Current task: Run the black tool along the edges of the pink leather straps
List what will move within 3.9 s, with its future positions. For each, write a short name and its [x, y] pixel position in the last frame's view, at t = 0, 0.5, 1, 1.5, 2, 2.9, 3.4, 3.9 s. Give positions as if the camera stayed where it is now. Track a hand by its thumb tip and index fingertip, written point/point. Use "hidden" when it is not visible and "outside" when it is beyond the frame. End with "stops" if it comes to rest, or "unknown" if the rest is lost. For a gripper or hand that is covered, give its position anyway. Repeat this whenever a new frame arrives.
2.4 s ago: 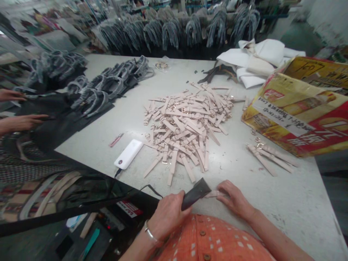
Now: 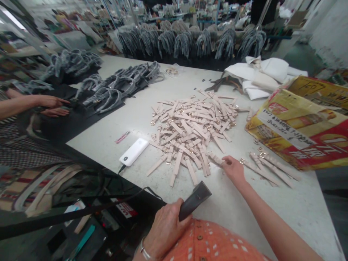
black electric trimmer: [194, 200] [197, 199] [199, 208] [204, 204] [206, 203] [207, 200] [199, 196] [202, 196]
pink leather strap with buckle: [220, 162] [222, 202] [220, 202] [224, 200] stops
left hand: [188, 215]/[185, 213] [190, 214]/[187, 212] [191, 222]/[188, 217] [196, 217]/[193, 211] [197, 216]/[194, 212] [201, 212]/[196, 208] [195, 209]/[190, 206] [198, 208]/[193, 206]
right hand: [223, 162]/[222, 160] [228, 204]/[222, 199] [219, 204]/[216, 200] [220, 203]/[217, 191] [221, 203]/[219, 197] [223, 201]/[220, 187] [221, 201]/[219, 194] [219, 202]/[219, 197]

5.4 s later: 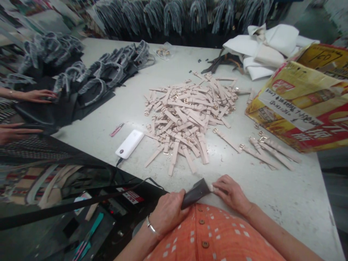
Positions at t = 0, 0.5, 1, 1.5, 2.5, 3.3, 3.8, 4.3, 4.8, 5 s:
black electric trimmer: [195, 194] [196, 192] [197, 194] [197, 193] [212, 189] [206, 191] [200, 178] [206, 185] [198, 185] [198, 185]
pink leather strap with buckle: [216, 189] [216, 188] [221, 189] [220, 188] [226, 188] [224, 188] [219, 187] [224, 187] [259, 157] [255, 150]
left hand: [189, 206]/[185, 202] [189, 205]/[185, 201] [190, 208]/[187, 202] [191, 205]/[187, 201] [207, 201]/[201, 193] [199, 203]/[194, 197] [195, 190]/[190, 188] [199, 195]/[196, 192] [192, 199]/[189, 194] [192, 199]/[189, 195]
right hand: [215, 191]/[212, 188] [215, 190]/[213, 191] [224, 181]/[224, 185] [223, 192]/[219, 186] [226, 190]/[220, 187] [226, 189]/[221, 187] [226, 190]/[221, 186] [221, 192]/[218, 184] [253, 159]/[255, 154] [244, 147]/[247, 141]

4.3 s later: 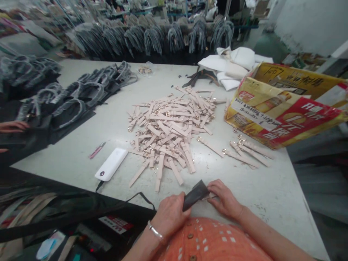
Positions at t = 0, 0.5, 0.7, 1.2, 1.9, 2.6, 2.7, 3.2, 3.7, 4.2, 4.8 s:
black electric trimmer: [195, 196] [186, 197] [186, 197] [185, 199] [188, 200] [163, 202] [165, 205] [168, 204] [171, 208] [179, 205] [179, 206]
pink leather strap with buckle: [213, 195] [240, 159] [236, 153] [242, 156] stops
pink leather strap with buckle: [210, 148] [210, 148] [210, 148] [206, 154] [212, 189] [193, 197] [196, 196] [200, 193] [196, 197] [201, 194] [201, 192]
left hand: [188, 208]/[185, 205] [180, 213]/[177, 209] [180, 213]/[178, 210] [179, 216]/[176, 213] [181, 212]/[179, 210] [159, 219]/[155, 212] [160, 222]/[157, 214] [163, 221]/[160, 215] [166, 224]/[162, 220] [171, 222]/[168, 218] [172, 223]/[169, 217]
right hand: [210, 200]/[207, 192] [235, 162]/[236, 157] [226, 152]/[228, 146] [202, 154]/[202, 151] [209, 192]/[204, 189] [192, 200]/[187, 197] [195, 200]/[190, 198] [197, 197]/[192, 195] [199, 200]/[186, 197] [200, 197]/[195, 194] [201, 198]/[196, 194]

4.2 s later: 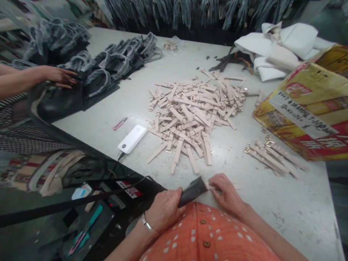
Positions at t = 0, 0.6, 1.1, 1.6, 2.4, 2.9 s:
black electric trimmer: [192, 191] [192, 192] [193, 191] [193, 192] [191, 188] [207, 188]
pink leather strap with buckle: [215, 187] [216, 185] [216, 185] [215, 184] [216, 183] [221, 182]
left hand: [184, 204]/[181, 200] [184, 206]/[181, 199] [185, 206]/[182, 199] [186, 206]/[182, 199] [184, 199]/[180, 197] [197, 202]/[195, 195]
right hand: [214, 189]/[209, 185] [214, 190]/[210, 186] [212, 187]/[212, 190] [212, 179]/[211, 181] [214, 175]/[215, 178] [218, 173]/[216, 177]

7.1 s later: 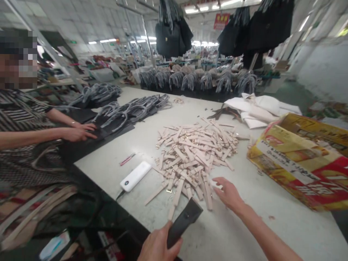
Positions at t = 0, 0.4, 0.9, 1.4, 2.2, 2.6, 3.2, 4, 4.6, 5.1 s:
black electric trimmer: [184, 221] [179, 224] [187, 228] [200, 242] [204, 240] [202, 230] [215, 234] [219, 234] [204, 238] [210, 235]
pink leather strap with buckle: [208, 193] [210, 192] [224, 232] [228, 238] [230, 238] [230, 237] [236, 239] [237, 237] [232, 235] [234, 236]
left hand: [176, 240]/[172, 226] [171, 243]/[169, 233] [180, 246]/[177, 237] outside/[188, 246] [195, 255]/[190, 247] [195, 245]/[189, 240] [206, 250]/[202, 242] [212, 252]/[207, 239] [196, 250]/[191, 243] [201, 249]/[195, 240]
right hand: [217, 188]/[213, 182] [210, 187]/[210, 181] [225, 234]/[221, 229] [226, 240]/[223, 235] [227, 240]/[224, 233] [228, 240]/[224, 234] [228, 241]/[224, 233] [232, 243]/[224, 229] stops

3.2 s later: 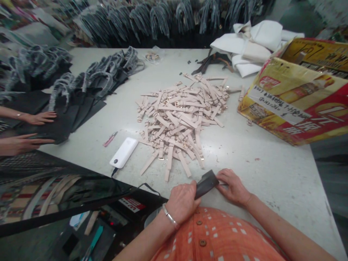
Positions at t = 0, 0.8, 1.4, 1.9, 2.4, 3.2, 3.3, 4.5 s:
black electric trimmer: [205, 184] [208, 184] [196, 189] [200, 186] [192, 190] [207, 186] [202, 188] [198, 182]
left hand: [198, 197]/[194, 192] [202, 198]/[198, 189] [188, 200]/[184, 195] [193, 198]/[188, 192] [184, 202]/[181, 197] [200, 200]/[196, 192] [197, 200]/[193, 194] [192, 193]/[187, 189]

